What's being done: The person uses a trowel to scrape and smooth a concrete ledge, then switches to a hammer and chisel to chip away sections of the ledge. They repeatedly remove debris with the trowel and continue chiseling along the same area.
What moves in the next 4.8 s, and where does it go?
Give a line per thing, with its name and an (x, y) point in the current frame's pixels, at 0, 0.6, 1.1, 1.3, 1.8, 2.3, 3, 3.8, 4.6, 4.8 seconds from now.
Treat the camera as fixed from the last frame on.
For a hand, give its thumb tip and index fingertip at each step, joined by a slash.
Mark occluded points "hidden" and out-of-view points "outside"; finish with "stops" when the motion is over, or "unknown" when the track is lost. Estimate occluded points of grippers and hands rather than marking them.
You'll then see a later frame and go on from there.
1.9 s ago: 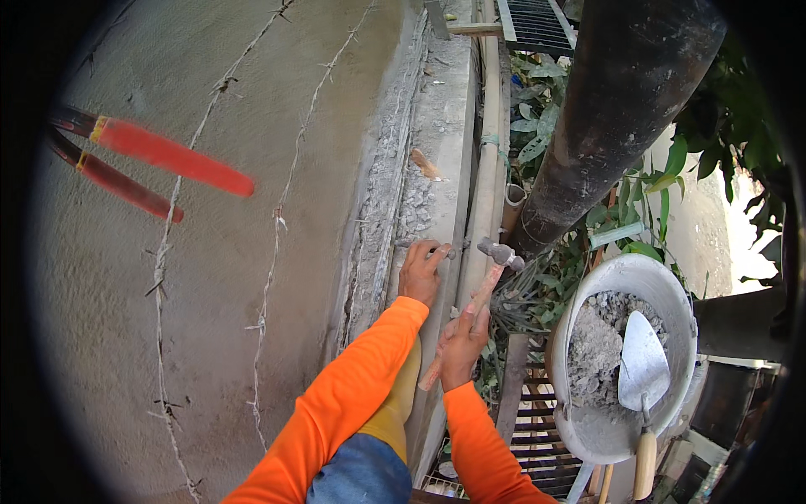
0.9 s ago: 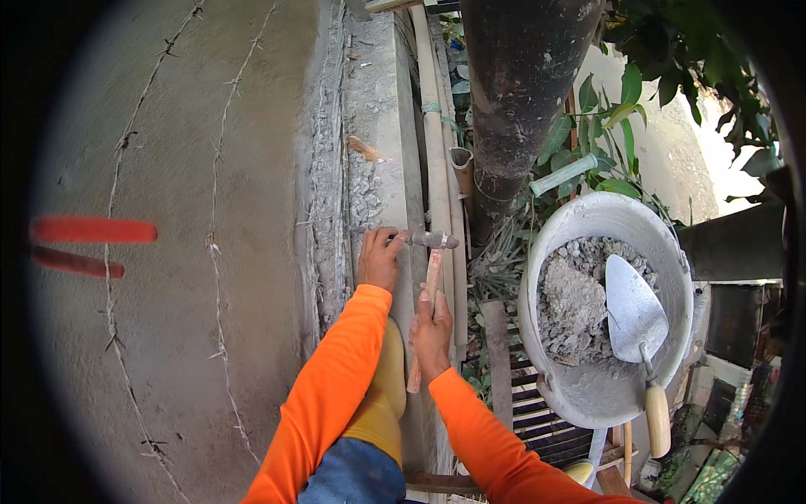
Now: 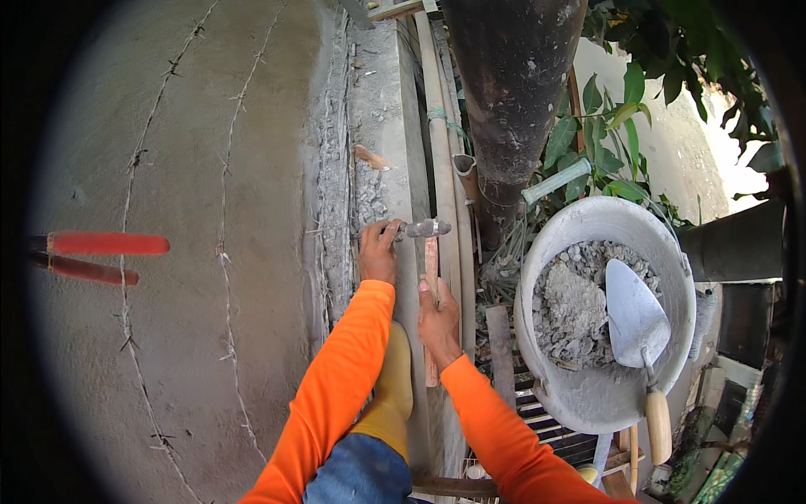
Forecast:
wooden-handled hammer: (432, 270) (417, 274) (437, 251) (429, 242) (392, 213) (333, 150) (348, 165) (395, 198) (384, 190) (368, 167)
steel chisel: (384, 233) (380, 237) (367, 158) (343, 138) (322, 159) (323, 161) (328, 172) (337, 168) (311, 154) (313, 154)
left hand: (388, 244)/(399, 222) (374, 251)/(381, 228) (368, 164)/(369, 150) (348, 140)/(351, 130) (325, 157)/(325, 149) (327, 156)/(323, 149) (326, 160)/(318, 154) (343, 165)/(337, 156) (307, 142)/(306, 139) (312, 148)/(310, 147)
right hand: (429, 287)/(429, 284) (414, 286)/(415, 281) (429, 265)/(426, 261) (417, 260)/(417, 258) (385, 234)/(392, 223) (342, 176)/(347, 163) (352, 174)/(358, 168) (391, 214)/(400, 205) (380, 211)/(387, 201) (368, 194)/(375, 180)

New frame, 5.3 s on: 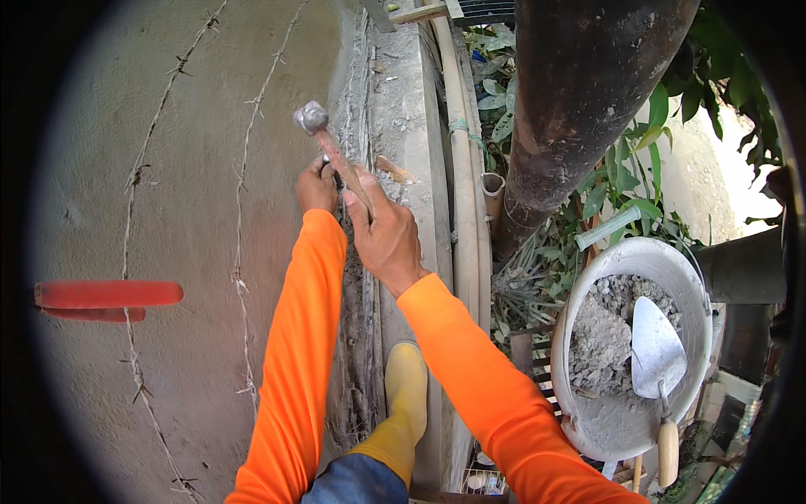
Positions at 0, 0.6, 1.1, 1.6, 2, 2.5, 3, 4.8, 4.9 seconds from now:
wooden-handled hammer: (343, 168) (401, 185) (405, 187) (419, 249) (440, 274) (472, 447) (568, 436) (584, 450) (584, 448)
steel chisel: (331, 170) (331, 169) (328, 175) (329, 175) (329, 182) (352, 242) (421, 344) (410, 317) (410, 317)
left hand: (328, 167)/(327, 160) (330, 165)/(333, 158) (323, 170)/(326, 167) (325, 171)/(330, 172) (324, 176)/(331, 177) (333, 198)/(347, 184) (422, 309)/(425, 307) (559, 455)/(580, 460) (560, 451)/(581, 457)
right hand: (351, 196)/(356, 180) (398, 204)/(405, 192) (401, 214)/(410, 197) (417, 278)/(426, 255) (435, 307)/(443, 285) (492, 475)/(491, 446) (575, 458)/(582, 435) (673, 426)/(686, 410) (674, 427)/(687, 410)

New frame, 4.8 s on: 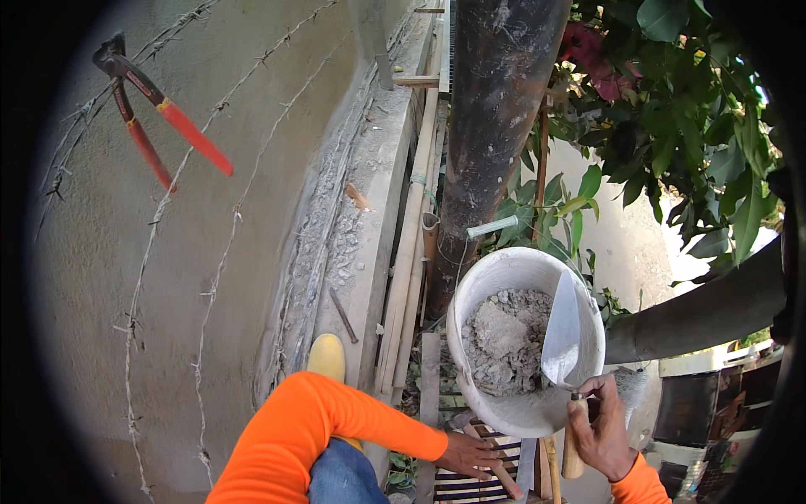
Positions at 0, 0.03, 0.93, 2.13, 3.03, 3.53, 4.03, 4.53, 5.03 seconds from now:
wooden-handled hammer: (494, 464) (494, 463) (475, 462) (314, 325) (302, 331) (298, 328) (299, 333) stops
wooden-handled trowel: (563, 365) (564, 365) (588, 335) (340, 308) (318, 326) (312, 316) stops
left hand: (468, 466)/(491, 473) (470, 465)/(491, 471) (454, 438)/(477, 442) (310, 311)/(317, 311) (301, 312)/(309, 315) (300, 314)/(308, 318) (300, 318)/(307, 322) (300, 319)/(305, 325) (298, 322)/(302, 328)
right hand: (576, 408)/(586, 393) (576, 408)/(587, 393) (600, 378)/(616, 355) (351, 322)/(355, 325) (336, 337)/(329, 348) (320, 326)/(316, 336) (322, 333)/(317, 342) (323, 330)/(318, 340) (321, 324)/(315, 334)

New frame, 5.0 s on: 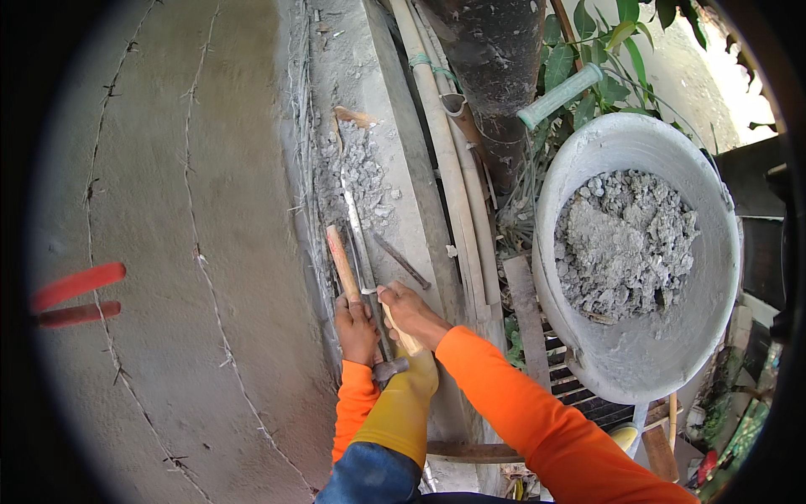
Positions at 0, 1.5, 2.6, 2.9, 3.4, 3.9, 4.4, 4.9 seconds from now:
wooden-handled trowel: (365, 282) (374, 253) (364, 253) (371, 255) (385, 257) (385, 299) (369, 287) (375, 271)
right hand: (379, 286)/(379, 297) (370, 296)/(386, 275) (365, 272)/(368, 271) (388, 276)/(383, 273) (384, 296)/(392, 281) (418, 313)/(399, 328) (399, 275)/(392, 292) (407, 269)/(393, 285)

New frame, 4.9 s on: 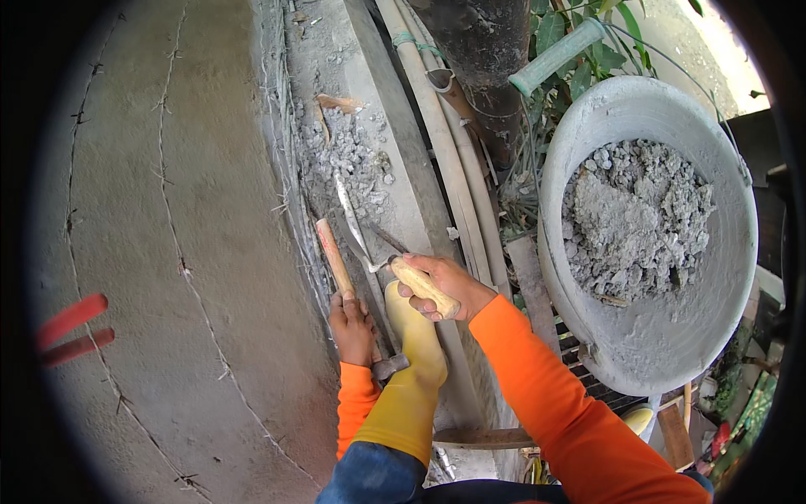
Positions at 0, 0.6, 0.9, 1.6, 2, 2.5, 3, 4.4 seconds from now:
wooden-handled trowel: (373, 262) (361, 260) (365, 247) (376, 280) (365, 263) (360, 255) (356, 243) (390, 255)
right hand: (405, 258)/(393, 275) (391, 254)/(382, 268) (400, 250)/(384, 265) (410, 286)/(399, 297) (399, 264)/(392, 282) (386, 267)/(385, 274) (385, 250)/(382, 264) (411, 274)/(418, 266)

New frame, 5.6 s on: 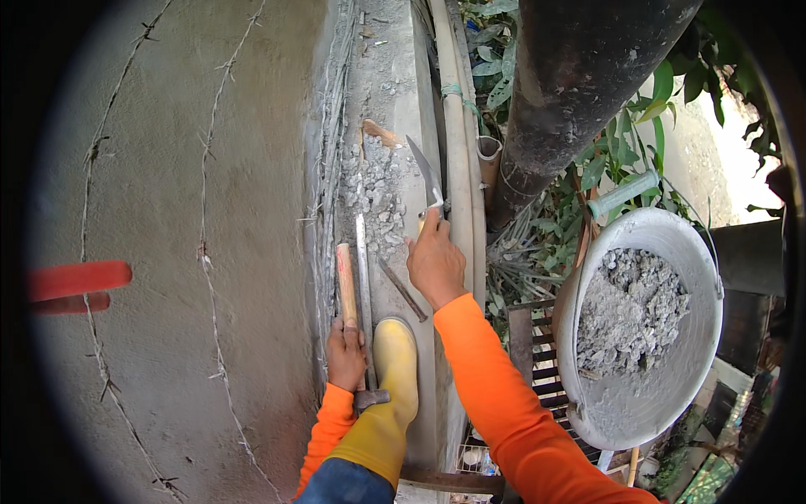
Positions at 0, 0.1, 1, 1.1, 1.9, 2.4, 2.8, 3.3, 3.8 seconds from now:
wooden-handled trowel: (431, 189) (414, 185) (394, 205) (390, 206) (405, 261) (473, 316) (416, 259) (387, 217) (381, 237)
right hand: (414, 245)/(429, 217) (413, 232)/(418, 212) (385, 227)/(394, 221) (383, 228)/(391, 224) (408, 368)/(420, 328) (467, 433)/(470, 399) (403, 300)/(419, 289) (381, 242)/(388, 241) (379, 283)/(388, 276)

